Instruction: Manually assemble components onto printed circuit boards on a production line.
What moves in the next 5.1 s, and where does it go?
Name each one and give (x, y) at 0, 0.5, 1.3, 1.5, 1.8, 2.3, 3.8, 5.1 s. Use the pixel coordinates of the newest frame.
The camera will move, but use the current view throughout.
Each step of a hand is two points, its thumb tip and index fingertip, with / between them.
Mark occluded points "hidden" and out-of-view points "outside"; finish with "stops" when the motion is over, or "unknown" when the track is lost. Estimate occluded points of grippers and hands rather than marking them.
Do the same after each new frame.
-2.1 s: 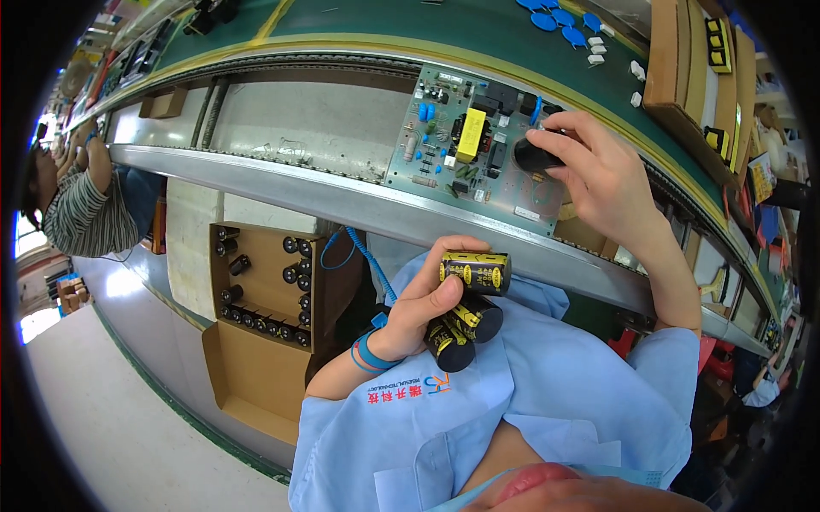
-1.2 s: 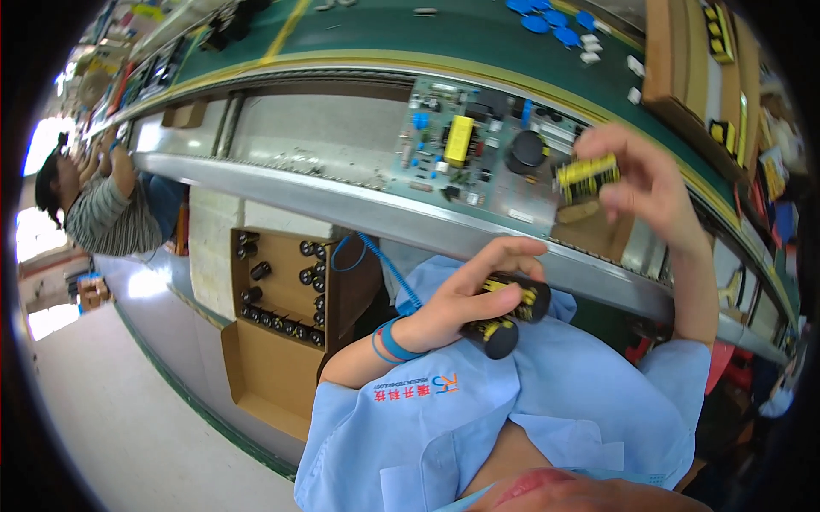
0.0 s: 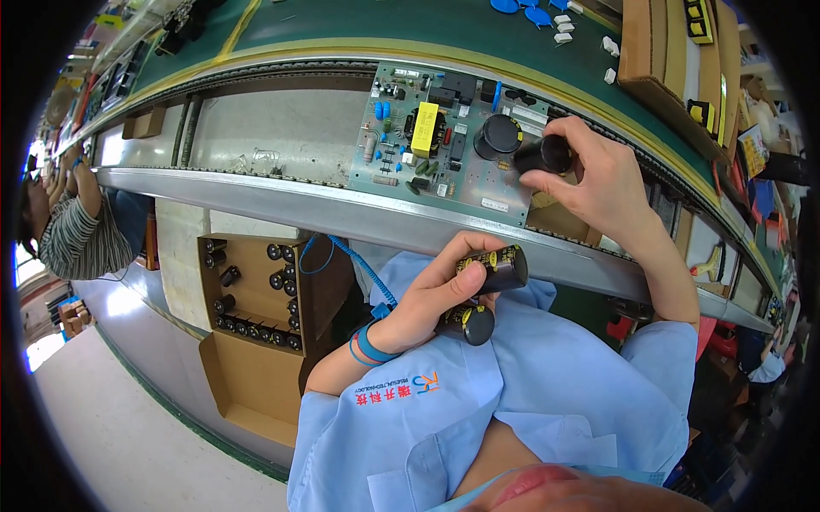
black and yellow cylindrical capacitor: (543, 155) (545, 151) (544, 151) (546, 144) (565, 135) (544, 147) (538, 143) (538, 143)
black and yellow cylindrical capacitor: (496, 270) (497, 275) (499, 276) (499, 276) (499, 276) (497, 275) (495, 178) (502, 180)
black and yellow cylindrical capacitor: (469, 320) (468, 319) (469, 318) (470, 318) (468, 319) (467, 316) (483, 300) (475, 297)
right hand: (529, 177)/(550, 132) (535, 173)/(556, 131) (530, 175)/(561, 137) (530, 170)/(560, 132) (562, 151)/(560, 116) (546, 168)/(548, 123) (524, 201)/(503, 165) (533, 198)/(515, 163)

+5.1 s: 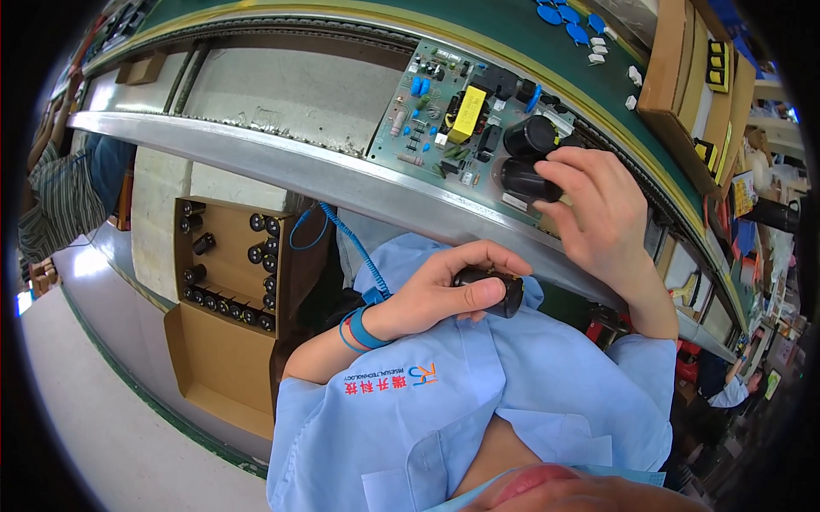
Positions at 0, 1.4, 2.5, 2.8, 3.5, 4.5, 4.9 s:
black and yellow cylindrical capacitor: (530, 136) (530, 136) (530, 136) (530, 136) (652, 224) hidden hidden
black and yellow cylindrical capacitor: (571, 143) (571, 143) (571, 143) (571, 143) (679, 243) hidden hidden
black and yellow cylindrical capacitor: (530, 179) (522, 173) (522, 173) (522, 173) (646, 251) hidden hidden
black and yellow cylindrical capacitor: (491, 291) (493, 260) (544, 192) (553, 189) (656, 258) hidden hidden
green circuit board with yellow transformer: (474, 127) (474, 127) (474, 127) (474, 127) (627, 217) (704, 297) (720, 311)
left hand: (500, 287)/(522, 268) (470, 250)/(513, 222) (374, 156)/(365, 119) (372, 151)/(365, 115) (543, 217)/(568, 192) (518, 169)/(520, 150) (528, 125)/(536, 112)
right hand: (554, 202)/(549, 165) (535, 261)/(537, 188) (544, 221)/(555, 186) (540, 230)/(555, 178) (541, 247)/(544, 238) (686, 301)/(688, 295) (710, 276)/(713, 258)

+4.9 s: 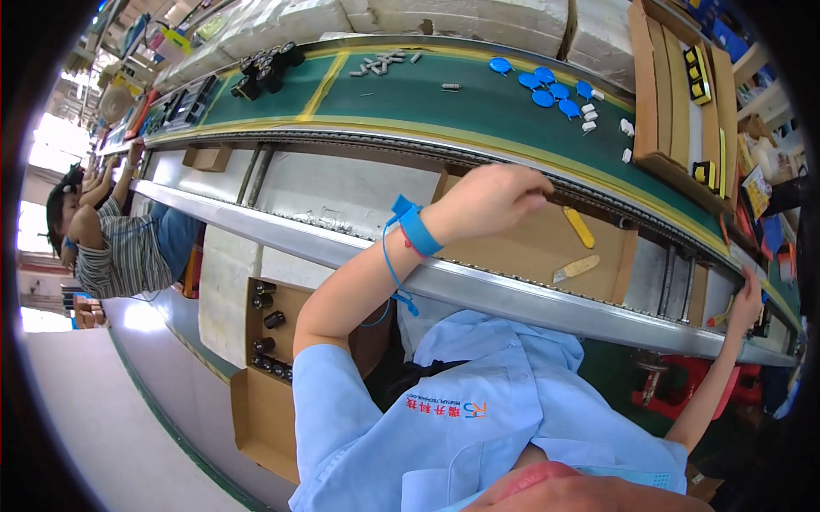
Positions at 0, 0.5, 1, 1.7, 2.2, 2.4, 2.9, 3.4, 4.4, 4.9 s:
bunch of blue disc components: (548, 90) (548, 90) (532, 95) (524, 102) (532, 105) stops
bunch of small grey resistors: (381, 63) (381, 63) (381, 63) (445, 80) (436, 80) (432, 80) (422, 80) stops
left hand: (537, 206)/(543, 192) (494, 82)/(483, 65) (449, 57)/(443, 42) (449, 86)/(444, 69) (463, 88)/(457, 79) (459, 86)/(453, 77) (284, 61)/(274, 53) (243, 104)/(234, 87) (234, 60)/(244, 61) (251, 64)/(250, 55)
right hand: (746, 287)/(746, 268) (590, 109)/(586, 86) (553, 97)/(553, 76) (544, 121)/(534, 94) (603, 127)/(589, 114) (603, 125)/(590, 111) (605, 125)/(593, 104) (609, 134)/(598, 118) (613, 138)/(605, 125) (614, 136)/(604, 124)

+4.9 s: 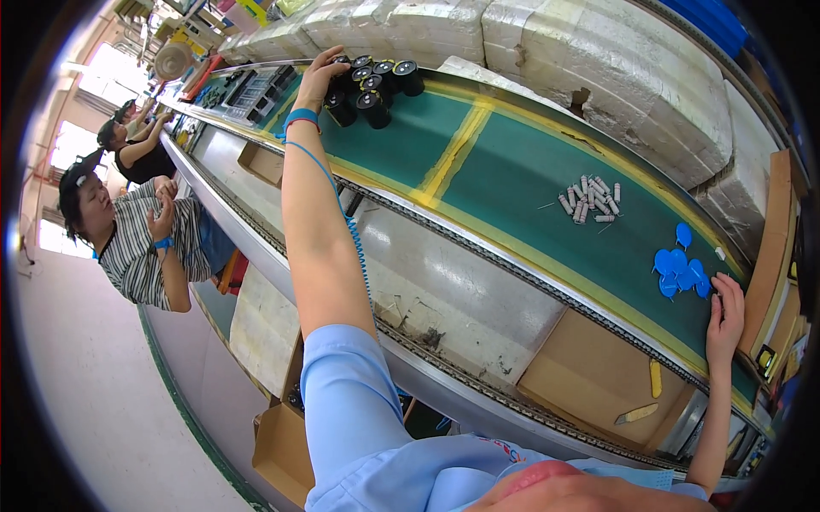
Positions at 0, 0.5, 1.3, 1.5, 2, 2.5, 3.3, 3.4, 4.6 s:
cluster of black cylindrical capacitors: (370, 87) (396, 91) (464, 99) (468, 102) (475, 105) (486, 108) (461, 116) (481, 110) (480, 111)
left hand: (347, 62)/(345, 48) (366, 58)/(382, 51) (439, 69)/(448, 62) (448, 73)/(454, 67) (453, 77)/(457, 73) (454, 86)/(455, 78) (412, 105)/(403, 99) (431, 103)/(415, 98) (437, 117)/(421, 107)

